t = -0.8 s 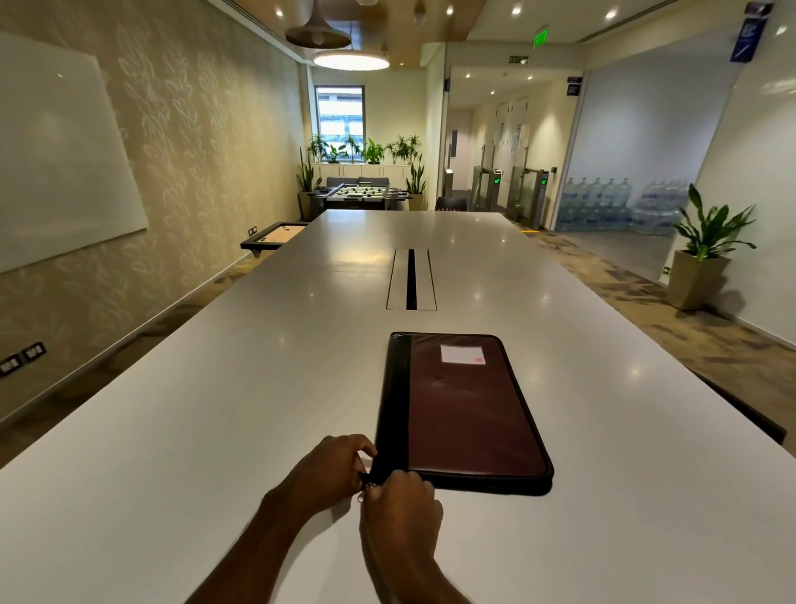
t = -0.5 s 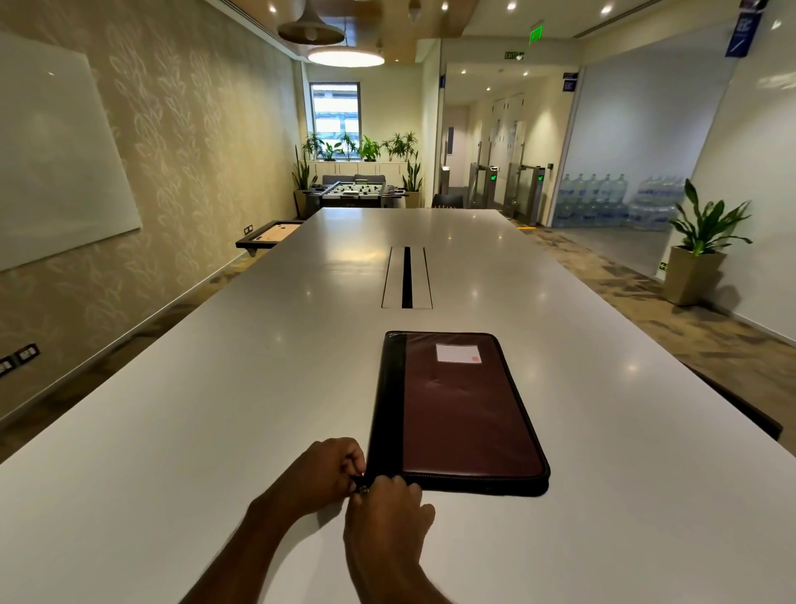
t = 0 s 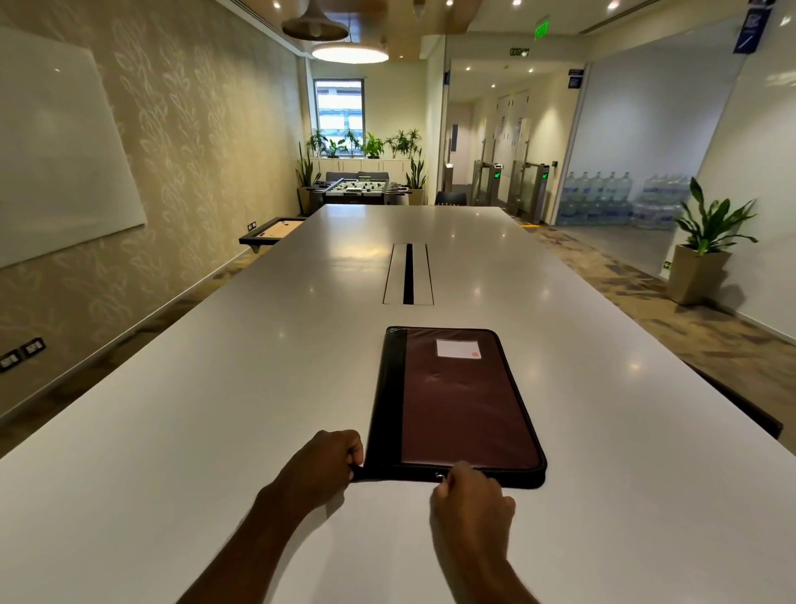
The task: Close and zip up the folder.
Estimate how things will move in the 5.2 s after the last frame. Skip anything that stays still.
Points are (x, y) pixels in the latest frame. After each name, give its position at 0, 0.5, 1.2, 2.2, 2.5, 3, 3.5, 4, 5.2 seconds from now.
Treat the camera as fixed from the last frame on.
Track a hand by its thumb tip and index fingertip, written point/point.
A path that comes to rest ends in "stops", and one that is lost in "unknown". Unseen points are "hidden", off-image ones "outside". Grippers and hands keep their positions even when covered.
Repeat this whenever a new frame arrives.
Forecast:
left hand: (340, 470)/(357, 468) (368, 453)/(370, 442) (503, 462)/(502, 435) (531, 432)/(501, 425) (541, 366)/(527, 352) (523, 359)/(520, 356) (503, 330)/(503, 329) (506, 335)/(500, 330) (479, 323)/(475, 320)
right hand: (451, 483)/(444, 488) (556, 494)/(549, 503) (563, 473)/(569, 480) (531, 374)/(544, 397) (504, 398)/(519, 417) (506, 395)/(516, 403) (503, 398)/(515, 396) (498, 340)/(508, 347) (485, 350)/(503, 353)

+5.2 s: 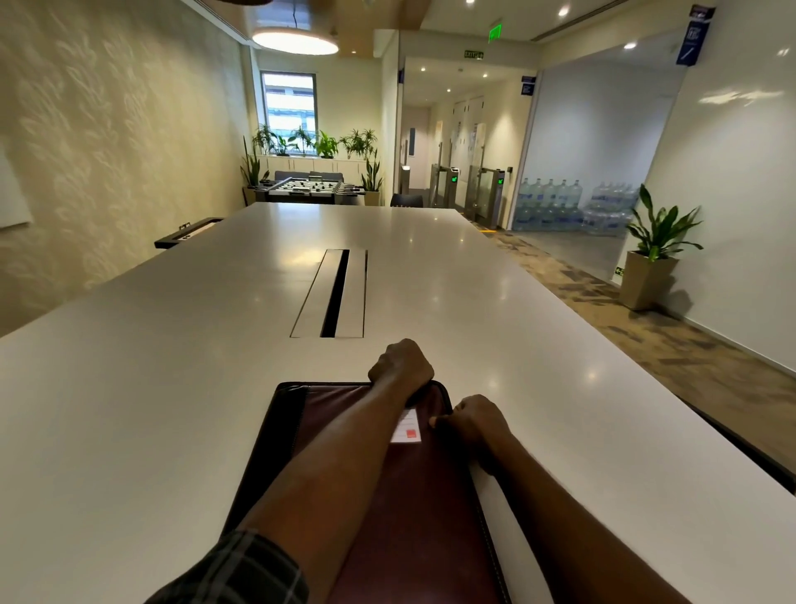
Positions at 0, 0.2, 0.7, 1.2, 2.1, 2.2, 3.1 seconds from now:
maroon zip folder with black trim: (363, 501) (360, 498) (364, 497) (364, 498) (324, 536) (285, 530) (135, 568)
left hand: (422, 372)/(416, 367) (433, 374)/(428, 371) (368, 367)/(362, 360) (286, 367)/(286, 362) (219, 520)/(214, 520) (172, 520)/(169, 521) (115, 545)/(98, 495)
right hand: (429, 419)/(457, 425) (431, 415)/(449, 421) (440, 411)/(451, 422) (440, 413)/(452, 427) (432, 565)/(440, 568) (397, 560)/(394, 556) (224, 561)/(277, 516)

